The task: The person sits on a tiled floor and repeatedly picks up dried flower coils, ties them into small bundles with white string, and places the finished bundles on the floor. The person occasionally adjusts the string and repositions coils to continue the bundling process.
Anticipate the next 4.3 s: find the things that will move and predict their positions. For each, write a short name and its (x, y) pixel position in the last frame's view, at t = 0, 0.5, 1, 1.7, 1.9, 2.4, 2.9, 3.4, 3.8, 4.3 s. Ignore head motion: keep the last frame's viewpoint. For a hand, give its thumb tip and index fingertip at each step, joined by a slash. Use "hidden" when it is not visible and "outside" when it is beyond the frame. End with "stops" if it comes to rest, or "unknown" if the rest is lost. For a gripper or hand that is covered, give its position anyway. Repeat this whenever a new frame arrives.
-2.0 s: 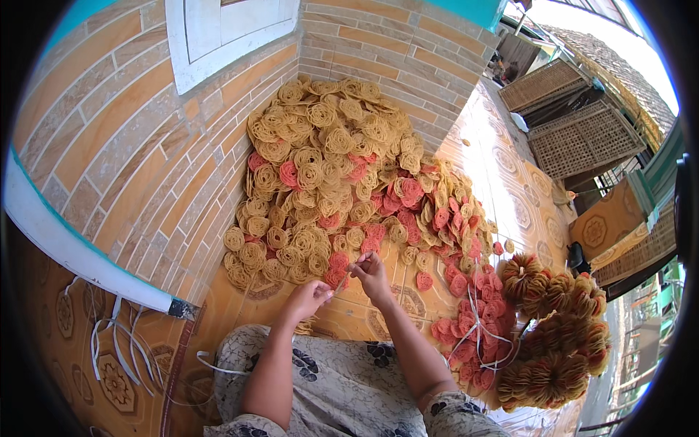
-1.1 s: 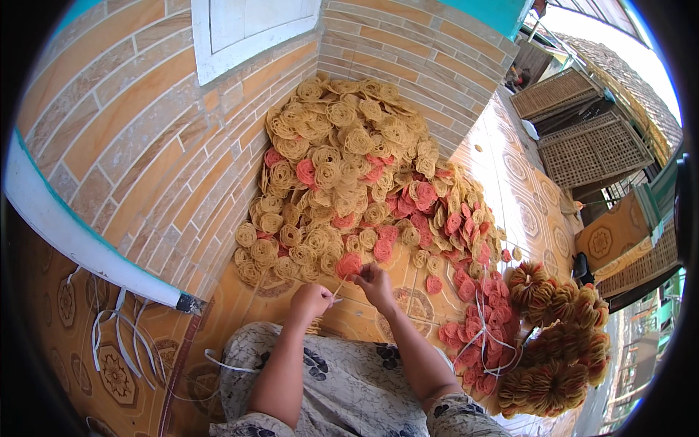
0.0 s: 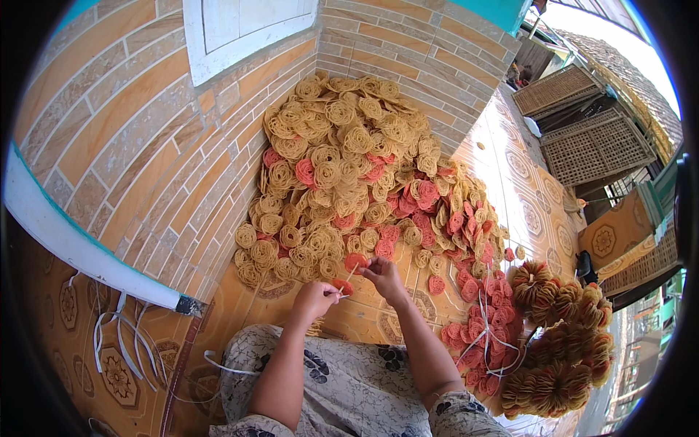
wooden needle with white string and threaded coils: (342, 286) (340, 285) (344, 285) (321, 274) (366, 290) (367, 293) (367, 297) (365, 295) (342, 279) (348, 286)
red dried coil: (355, 263) (341, 282) hidden hidden hidden hidden hidden hidden hidden hidden
tan dried coil: hidden hidden hidden (345, 250) (383, 265) (400, 268) (392, 269) (388, 269) (342, 278) hidden
left hand: (339, 296)/(337, 298) (338, 293)/(334, 293) (343, 290)/(343, 291) (320, 274)/(324, 282) (360, 298)/(364, 302) (364, 297)/(365, 299) (365, 301)/(365, 304) (363, 298)/(364, 299) (341, 285)/(343, 287) (349, 290)/(350, 293)
right hand: (359, 269)/(365, 266) (362, 271)/(361, 267) (355, 263)/(354, 266) (331, 275)/(331, 249) (376, 274)/(375, 261) (418, 255)/(402, 251) (410, 254)/(393, 252) (405, 255)/(387, 254) (362, 271)/(365, 256) (375, 263)/(371, 273)

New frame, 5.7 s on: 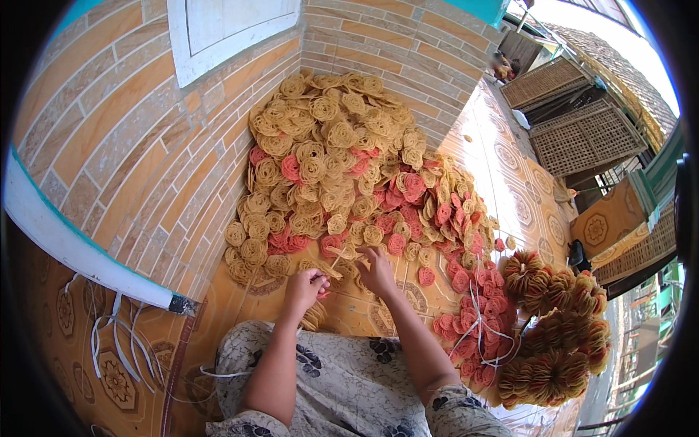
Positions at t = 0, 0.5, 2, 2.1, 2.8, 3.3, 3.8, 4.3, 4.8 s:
wooden needle with white string and threaded coils: (328, 272) (338, 278) (338, 274) (338, 273) (345, 272) (343, 269) (348, 275) (348, 277) (341, 268)
tan dried coil: (345, 253) (343, 272) hidden hidden hidden hidden hidden hidden hidden
tan dried coil: hidden (358, 254) (351, 253) (351, 252) (352, 250) (346, 265) hidden hidden hidden
tan dried coil: hidden hidden hidden hidden hidden (374, 251) (368, 250) (368, 256) (345, 263)
left hand: (328, 277)/(330, 281) (332, 287)/(333, 289) (332, 281)/(332, 284) (332, 281)/(333, 283) (339, 281)/(345, 280) (337, 281)/(341, 281) (341, 283)/(342, 285) (340, 284)/(342, 286) (331, 279)/(334, 280)
right hand: (358, 269)/(359, 253) (371, 255)/(373, 253) (362, 251)/(359, 258) (362, 251)/(360, 256) (367, 250)/(362, 252) (380, 257)/(372, 249) (382, 251)/(381, 249) (378, 253)/(378, 252) (359, 257)/(362, 249)

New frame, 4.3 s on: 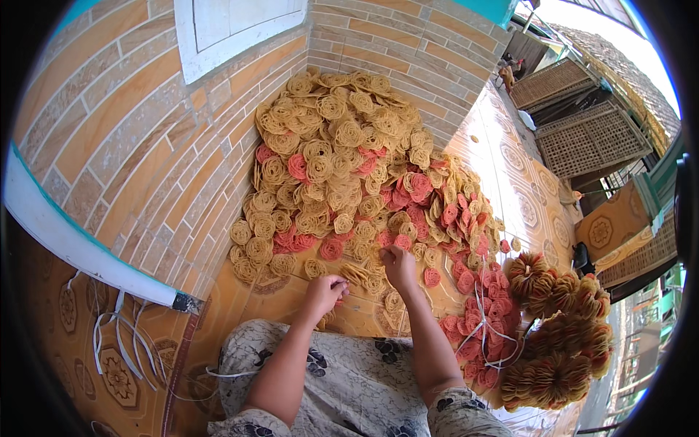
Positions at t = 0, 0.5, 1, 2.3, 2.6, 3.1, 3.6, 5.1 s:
wooden needle with white string and threaded coils: (354, 276) (346, 268) (353, 270) (362, 294) (359, 305) (376, 280) (350, 276) (366, 292)
tan dried coil: (374, 256) (350, 262) hidden hidden hidden hidden hidden hidden
red dried coil: hidden hidden hidden (401, 246) (401, 246) (401, 246) (395, 251) (367, 292)
red dried coil: hidden hidden hidden (385, 240) (385, 240) (385, 240) (385, 240) (393, 262)
left hand: (346, 284)/(347, 285) (337, 279)/(339, 279) (344, 281)/(346, 283) (373, 292)/(370, 283) (366, 297)/(363, 300) (368, 285)/(363, 280) (348, 281)/(355, 283) (366, 294)/(367, 300)
right hand: (384, 253)/(384, 252) (365, 257)/(368, 249) (377, 245)/(378, 249) (379, 272)/(397, 276) (385, 268)/(402, 273) (396, 260)/(412, 265) (399, 251)/(407, 246) (398, 267)/(402, 265)

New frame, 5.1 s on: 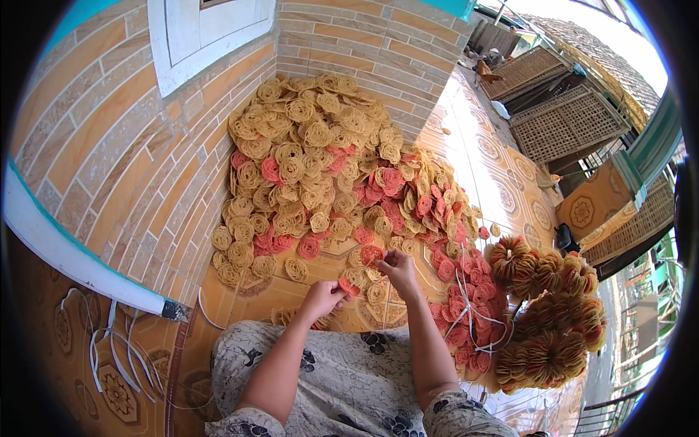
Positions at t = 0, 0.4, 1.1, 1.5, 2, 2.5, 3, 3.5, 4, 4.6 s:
wooden needle with white string and threaded coils: (347, 287) (346, 286) (346, 284) (346, 283) (341, 277) (342, 282) (344, 287) (341, 280) (338, 275) (345, 282)
red dried coil: (371, 256) (371, 255) (373, 256) (363, 258) (343, 272) hidden hidden hidden hidden hidden
tan dried coil: hidden hidden hidden hidden hidden (366, 256) (372, 261) (344, 276) hidden hidden
tan dried coil: hidden hidden hidden hidden hidden hidden hidden (365, 237) (341, 270) hidden
tan dried coil: hidden hidden hidden hidden hidden hidden hidden hidden (360, 277) (368, 255)
left hand: (348, 289)/(349, 295) (346, 288)/(348, 292) (345, 288)/(348, 291) (344, 286)/(345, 286) (338, 283)/(339, 286) (339, 286)/(340, 290) (340, 290)/(341, 294) (338, 283)/(341, 285) (335, 280)/(338, 281) (341, 286)/(342, 289)
right hand: (377, 260)/(381, 258) (378, 261)/(383, 257) (379, 258)/(385, 255) (370, 263)/(376, 258) (366, 267)/(364, 256) (370, 255)/(371, 252) (374, 270)/(381, 261) (371, 253)/(375, 250) (357, 278)/(355, 266) (372, 263)/(374, 262)

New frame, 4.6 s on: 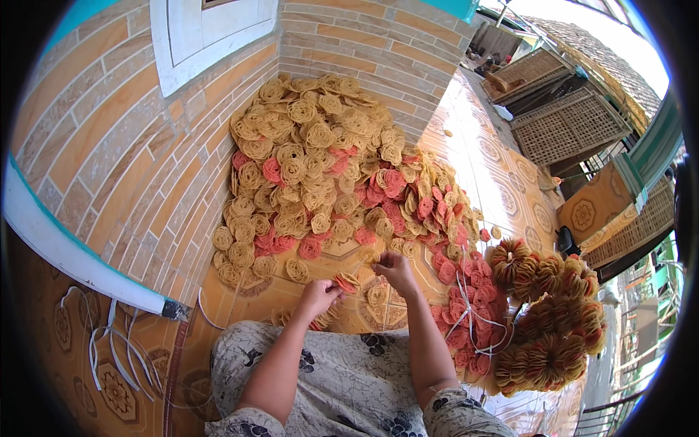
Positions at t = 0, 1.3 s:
tan dried coil: (369, 257) (355, 281)
right hand: (373, 265)/(375, 263) (376, 292)/(377, 283)

